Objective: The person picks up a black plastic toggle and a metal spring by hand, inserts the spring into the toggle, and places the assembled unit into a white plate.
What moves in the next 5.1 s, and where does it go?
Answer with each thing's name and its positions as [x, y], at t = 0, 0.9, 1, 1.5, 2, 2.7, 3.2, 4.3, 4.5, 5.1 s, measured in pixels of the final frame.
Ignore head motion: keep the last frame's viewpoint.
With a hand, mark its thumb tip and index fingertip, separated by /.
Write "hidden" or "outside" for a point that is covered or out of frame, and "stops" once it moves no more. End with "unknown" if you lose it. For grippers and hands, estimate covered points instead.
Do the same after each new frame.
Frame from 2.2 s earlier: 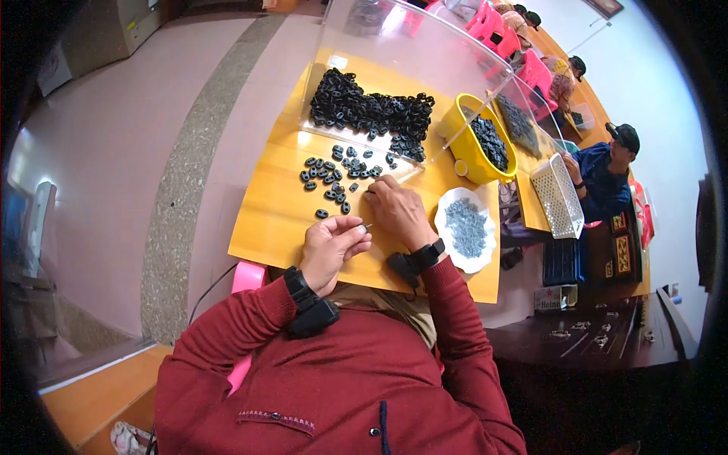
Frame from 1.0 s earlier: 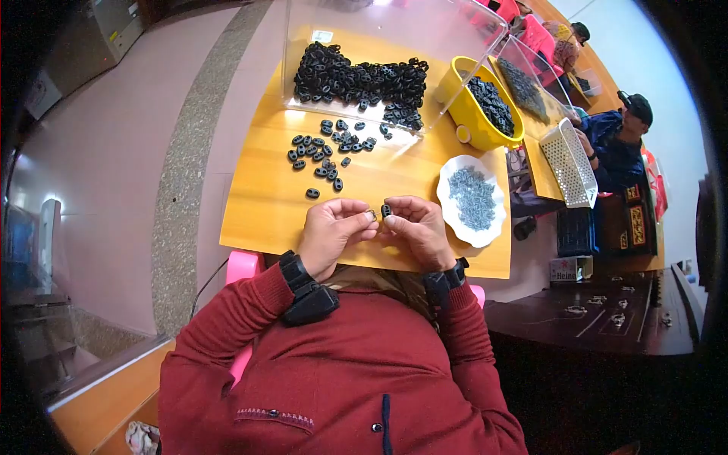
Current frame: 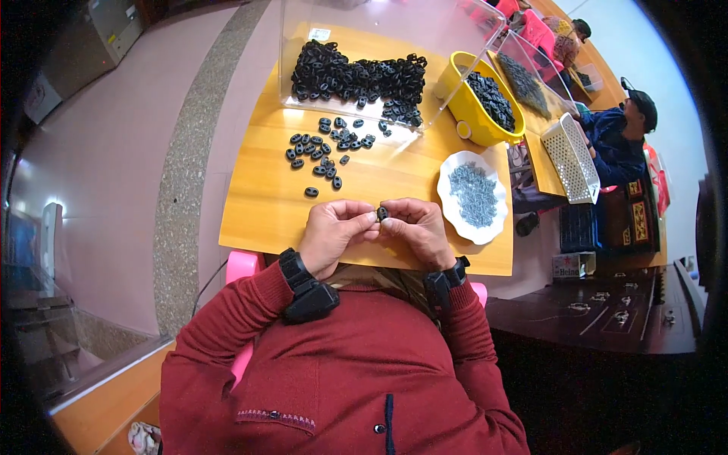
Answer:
small black toggle plunger: [345, 159] [345, 159] [345, 159] [345, 159] [345, 159] [362, 190] [375, 212] stops
right hand: [387, 221]/[382, 207] [390, 227]/[384, 214] [394, 228]/[388, 215] [497, 151]/[493, 146] [417, 148]/[416, 144] [367, 177]/[368, 174] [382, 221]/[378, 207] [462, 203]/[463, 204] [460, 201]/[466, 197] [459, 196]/[460, 192]

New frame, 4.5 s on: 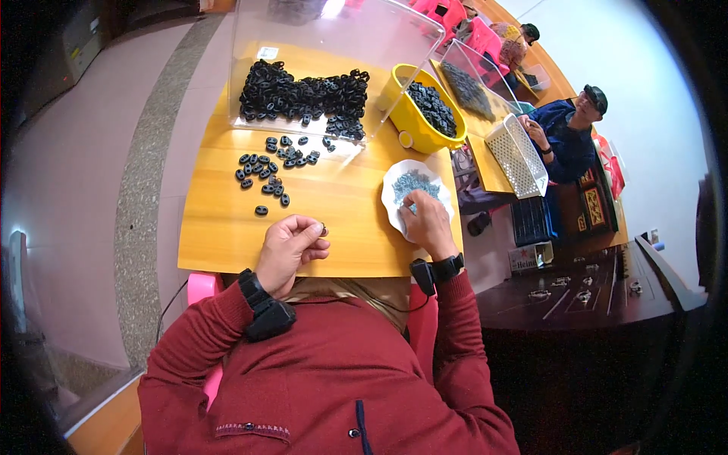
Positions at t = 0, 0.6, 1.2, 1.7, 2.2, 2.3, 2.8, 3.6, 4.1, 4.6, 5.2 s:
small black toggle plunger: [324, 230] [324, 231] [325, 232] [325, 232] [327, 231] [328, 231] [328, 231] [330, 231] [284, 215] [287, 213] [290, 212]
black oval toggle shell: [284, 200] [284, 200] [284, 200] [284, 200] [284, 200] [284, 200] [284, 200] [284, 200] [284, 201] [291, 198] [303, 220]
left hand: [318, 226]/[320, 228] [318, 225]/[321, 228] [318, 226]/[321, 229] [318, 227]/[321, 230] [321, 231]/[325, 225] [321, 231]/[325, 225] [322, 231]/[326, 225] [327, 231]/[329, 225] [280, 219]/[281, 210] unknown
right hand: [406, 208]/[411, 203] [405, 203]/[406, 200] [413, 210]/[411, 206] [412, 207]/[413, 207] [340, 228]/[337, 230] [338, 229]/[335, 230] [337, 229]/[335, 230] [336, 231]/[335, 232] [296, 208]/[297, 196] [303, 203]/[303, 196] [312, 223]/[306, 218]

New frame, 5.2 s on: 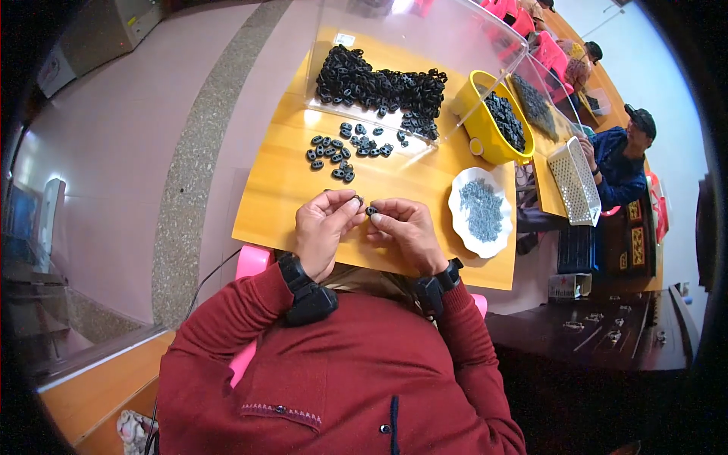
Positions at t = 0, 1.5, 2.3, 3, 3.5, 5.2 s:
small black toggle plunger: [358, 200] [371, 209] [373, 211] hidden hidden hidden
left hand: [353, 202]/[354, 195] [366, 211]/[367, 205] [370, 211]/[370, 207] [374, 217]/[376, 212] [381, 218]/[381, 213] [389, 236]/[389, 236]
right hand: [378, 214]/[372, 209] [389, 210]/[384, 202] [386, 216]/[381, 204] [389, 219]/[382, 210] [392, 220]/[385, 213] [363, 177]/[356, 164]

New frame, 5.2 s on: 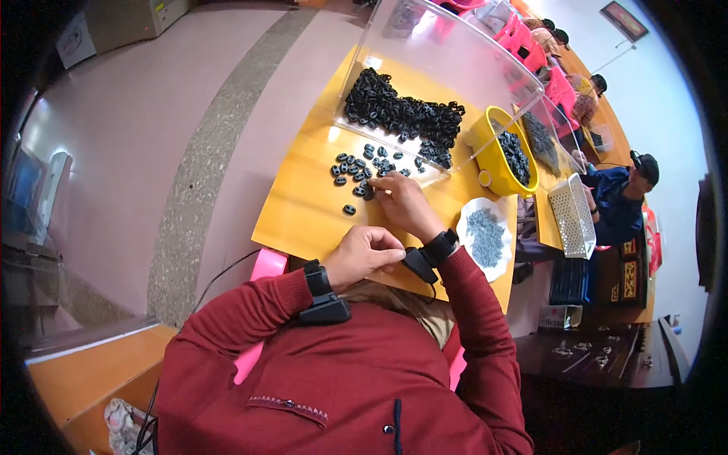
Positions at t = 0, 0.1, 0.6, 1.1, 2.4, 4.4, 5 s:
small black toggle plunger: hidden hidden hidden [369, 192] [384, 241] [394, 241] [401, 242]
left hand: [401, 254]/[400, 253] [400, 253]/[400, 252] [400, 252]/[400, 250] [399, 252]/[400, 250] [379, 230]/[380, 233] [390, 241]/[393, 234] [397, 241]/[398, 235]
right hand: [380, 196]/[375, 184] [380, 194]/[375, 185] [384, 198]/[382, 194] [377, 196]/[374, 190] [422, 243]/[425, 239] [484, 244]/[483, 239] [441, 245]/[436, 245]

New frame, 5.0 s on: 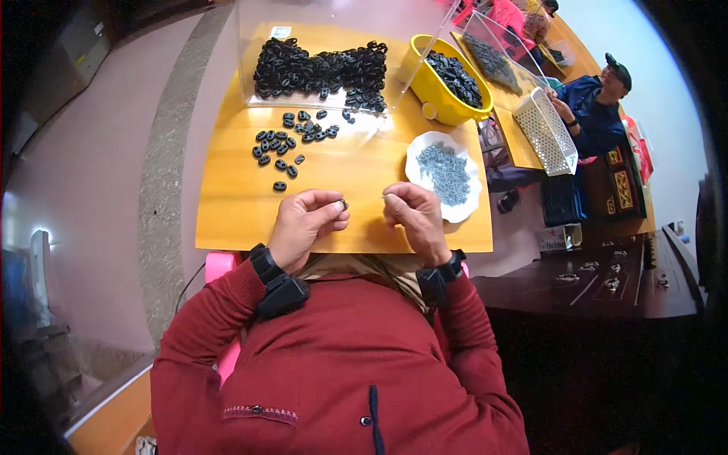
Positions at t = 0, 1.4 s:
left hand: [338, 205]/[340, 198] [349, 204]/[353, 212]
right hand: [390, 196]/[386, 197] [407, 186]/[409, 184]

